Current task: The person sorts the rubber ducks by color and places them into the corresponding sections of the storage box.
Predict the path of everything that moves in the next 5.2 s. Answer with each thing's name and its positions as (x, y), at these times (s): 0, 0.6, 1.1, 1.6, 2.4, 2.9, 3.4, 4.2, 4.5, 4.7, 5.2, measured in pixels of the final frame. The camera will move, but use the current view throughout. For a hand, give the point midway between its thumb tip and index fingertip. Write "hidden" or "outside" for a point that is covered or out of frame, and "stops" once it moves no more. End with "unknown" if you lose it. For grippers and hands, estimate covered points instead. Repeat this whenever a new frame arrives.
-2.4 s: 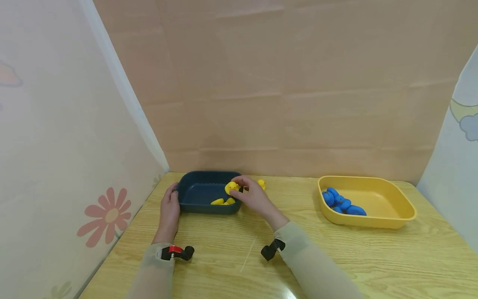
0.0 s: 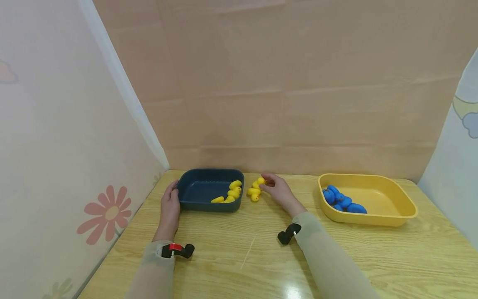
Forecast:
yellow rubber duck: (258, 183) (259, 183) (260, 183) (262, 181) (250, 176) (235, 177) (226, 183) (221, 191) stops
right hand: (265, 181) (265, 182) (266, 183) (269, 180) (255, 175) (241, 177) (232, 181) (254, 175) (257, 179) (259, 183) (258, 190)

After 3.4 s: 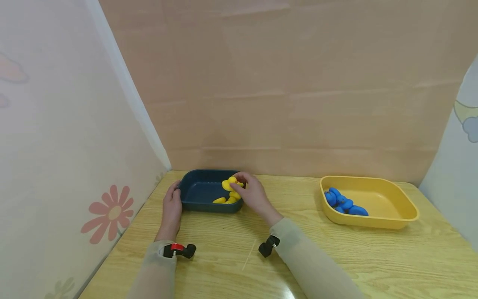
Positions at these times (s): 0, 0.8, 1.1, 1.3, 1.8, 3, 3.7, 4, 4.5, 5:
yellow rubber duck: (229, 184) (224, 192) stops
yellow rubber duck: (256, 196) (256, 196) (256, 196) (256, 196) (256, 195) (256, 195) (255, 184) (252, 178) (239, 181) (224, 185)
right hand: (234, 182) (256, 176) (259, 180) (261, 184) (260, 192) (259, 196) (259, 186) (255, 180) (242, 183) (227, 189)

